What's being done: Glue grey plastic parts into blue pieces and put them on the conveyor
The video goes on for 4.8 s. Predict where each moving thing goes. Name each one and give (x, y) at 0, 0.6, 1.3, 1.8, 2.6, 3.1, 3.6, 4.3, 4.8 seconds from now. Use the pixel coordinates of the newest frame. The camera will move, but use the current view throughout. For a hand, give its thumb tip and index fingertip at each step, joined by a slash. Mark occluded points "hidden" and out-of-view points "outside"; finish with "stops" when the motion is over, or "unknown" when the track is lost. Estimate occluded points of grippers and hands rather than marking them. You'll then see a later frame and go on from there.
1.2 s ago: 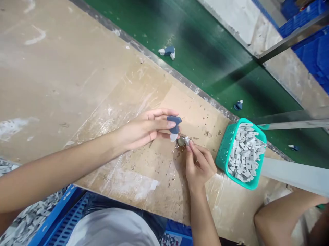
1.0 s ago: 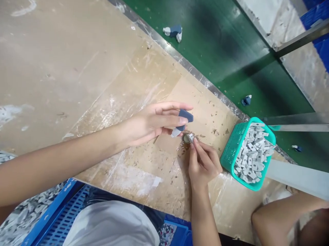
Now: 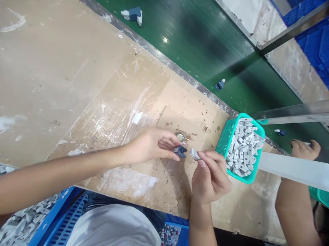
blue plastic piece with grey tip: (180, 151) (178, 151) (164, 139) (179, 56) stops
blue plastic piece with grey tip: (220, 85) (220, 85) (220, 85) (217, 73) (219, 97) (185, 124) (167, 115) (187, 152) (188, 155)
small grey plastic part: (194, 154) (180, 147) (168, 134) (173, 103) (181, 56) stops
small grey plastic part: hidden hidden hidden hidden (231, 160) (185, 137) (180, 136) (198, 153) (189, 152)
left hand: (181, 163)/(182, 149) (181, 161)/(183, 148) (186, 143)/(186, 143) (216, 74)/(213, 70) (202, 102)/(200, 91) (176, 119)/(181, 107) (179, 119)/(181, 114) (190, 165)/(191, 152) (189, 167)/(193, 157)
right hand: (200, 159)/(200, 152) (189, 161)/(190, 151) (198, 145)/(184, 142) (258, 154)/(253, 144) (243, 172)/(234, 160) (190, 148)/(192, 139) (185, 146)/(184, 137) (204, 159)/(208, 154) (197, 159)/(198, 153)

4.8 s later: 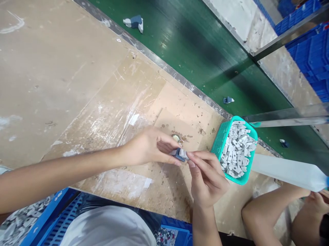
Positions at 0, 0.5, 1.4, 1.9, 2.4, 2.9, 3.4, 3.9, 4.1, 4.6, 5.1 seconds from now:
blue plastic piece with grey tip: (179, 155) (187, 155) (202, 64) (212, 21) stops
blue plastic piece with grey tip: (228, 100) (228, 100) (228, 100) (228, 100) (209, 82) (201, 168) (173, 142) (161, 121) (160, 120) (164, 123) (174, 150)
small grey plastic part: (183, 153) (181, 150) (166, 70) (154, 49) (141, 26) stops
small grey plastic part: hidden hidden hidden hidden (262, 176) (209, 163) (187, 148) (178, 138) (177, 138) (179, 139) (188, 153)
left hand: (182, 168)/(186, 158) (182, 162)/(184, 155) (179, 72)/(172, 69) (195, 57)/(188, 48) (206, 88)/(202, 79) (207, 163)/(205, 156) (182, 149)/(179, 135) (170, 116)/(173, 112) (170, 116)/(170, 110) (172, 123)/(174, 120) (180, 164)/(178, 148)
right hand: (191, 160)/(191, 154) (190, 162)/(184, 149) (251, 158)/(245, 149) (229, 155)/(230, 152) (267, 177)/(261, 168) (219, 172)/(214, 165) (187, 155)/(191, 145) (180, 147)/(182, 139) (179, 146)/(180, 140) (180, 146)/(182, 141) (191, 158)/(195, 155)

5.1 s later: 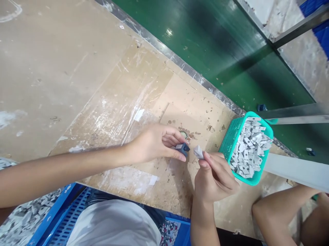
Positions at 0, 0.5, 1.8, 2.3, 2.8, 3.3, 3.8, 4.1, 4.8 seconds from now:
blue plastic piece with grey tip: (183, 149) (186, 152) (183, 157) (198, 142) (190, 38) (161, 18) stops
blue plastic piece with grey tip: (262, 107) (262, 107) (262, 107) (262, 107) (262, 107) (299, 50) (244, 131) (199, 126) (179, 118)
small grey plastic part: (198, 152) (190, 152) (177, 142) (188, 132) (185, 46) (165, 25) stops
small grey plastic part: hidden hidden hidden hidden hidden (288, 176) (209, 144) (195, 138) (182, 136)
left hand: (190, 164)/(187, 146) (190, 167)/(189, 149) (190, 147)/(187, 148) (223, 142)/(217, 141) (211, 45)/(200, 56) (233, 66)/(230, 61) (201, 118)/(199, 112) (187, 123)/(190, 116) (184, 120)/(186, 119)
right hand: (201, 157)/(207, 155) (195, 159)/(200, 157) (194, 152)/(190, 154) (259, 166)/(252, 154) (237, 151)/(236, 149) (282, 179)/(271, 168) (207, 152)/(207, 141) (194, 148)/(196, 142) (187, 144)/(187, 137)

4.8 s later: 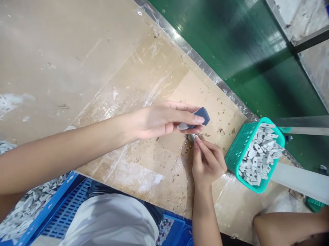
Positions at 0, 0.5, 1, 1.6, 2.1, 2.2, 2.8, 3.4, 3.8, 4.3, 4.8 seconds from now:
blue plastic piece with grey tip: (199, 118) (201, 124) (206, 154) (209, 154) (207, 154) (205, 152) (198, 150) (197, 46) (177, 23) stops
blue plastic piece with grey tip: hidden hidden hidden hidden (321, 109) (321, 109) (321, 109) (321, 109) (309, 90) hidden (223, 97)
small grey plastic part: (194, 137) (201, 137) (224, 156) (210, 152) (241, 159) (244, 161) (238, 164) (226, 44) outside stops
small grey plastic part: hidden hidden hidden hidden hidden hidden hidden hidden (295, 176) (230, 148) (200, 136)
left hand: (205, 120)/(206, 120) (203, 132)/(202, 121) (207, 167)/(205, 151) (208, 165)/(208, 151) (214, 148)/(212, 151) (212, 148)/(211, 150) (218, 161)/(212, 154) (214, 42)/(206, 36) (258, 89)/(249, 78) (252, 109)/(244, 88) (210, 109)/(205, 102)
right hand: (197, 146)/(199, 139) (202, 148)/(204, 141) (220, 162)/(223, 157) (209, 162)/(215, 156) (229, 152)/(219, 145) (230, 149)/(217, 143) (264, 168)/(252, 151) (251, 153)/(251, 146) (297, 181)/(287, 173) (232, 158)/(233, 144) (201, 147)/(205, 140)

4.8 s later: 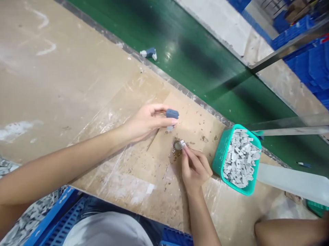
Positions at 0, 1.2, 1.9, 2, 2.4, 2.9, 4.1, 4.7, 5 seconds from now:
blue plastic piece with grey tip: (172, 115) (183, 156) (185, 155) (185, 156) (197, 159) (199, 159) (156, 31) stops
blue plastic piece with grey tip: hidden (238, 113) (238, 113) (238, 113) (238, 113) (238, 113) hidden (209, 95) (183, 122)
small grey plastic part: (182, 143) (193, 155) (186, 155) (185, 155) (191, 154) (187, 150) (162, 35) stops
small grey plastic part: hidden hidden hidden hidden hidden hidden hidden (239, 161) (220, 169)
left hand: (180, 121)/(178, 116) (187, 171)/(192, 160) (187, 169)/(192, 159) (185, 169)/(191, 159) (189, 156)/(190, 160) (192, 153)/(190, 153) (217, 94)/(212, 89) (215, 86)/(216, 85) (183, 111)/(193, 117)
right hand: (185, 154)/(185, 146) (201, 165)/(201, 160) (188, 167)/(188, 162) (188, 167)/(186, 164) (194, 155)/(190, 151) (209, 156)/(205, 146) (234, 159)/(232, 159) (243, 165)/(237, 163) (227, 175)/(221, 173)

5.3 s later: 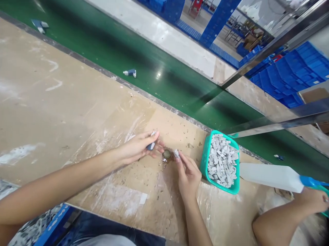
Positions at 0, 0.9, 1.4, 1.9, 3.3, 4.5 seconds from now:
blue plastic piece with grey tip: (151, 143) (156, 140) (159, 145) (163, 163) (159, 162) (159, 87)
blue plastic piece with grey tip: hidden (191, 125) (191, 125) (191, 125) (191, 125) (186, 100)
small grey plastic part: (176, 153) (165, 153) (168, 157) (172, 161) (164, 157) (162, 88)
left hand: (160, 133)/(159, 140) (159, 143)/(160, 137) (159, 150)/(160, 144) (166, 171)/(166, 162) (164, 158)/(166, 159) (187, 103)/(186, 96)
right hand: (178, 160)/(177, 152) (170, 160)/(167, 152) (170, 160)/(168, 153) (179, 166)/(177, 161) (167, 160)/(160, 152) (225, 164)/(222, 157)

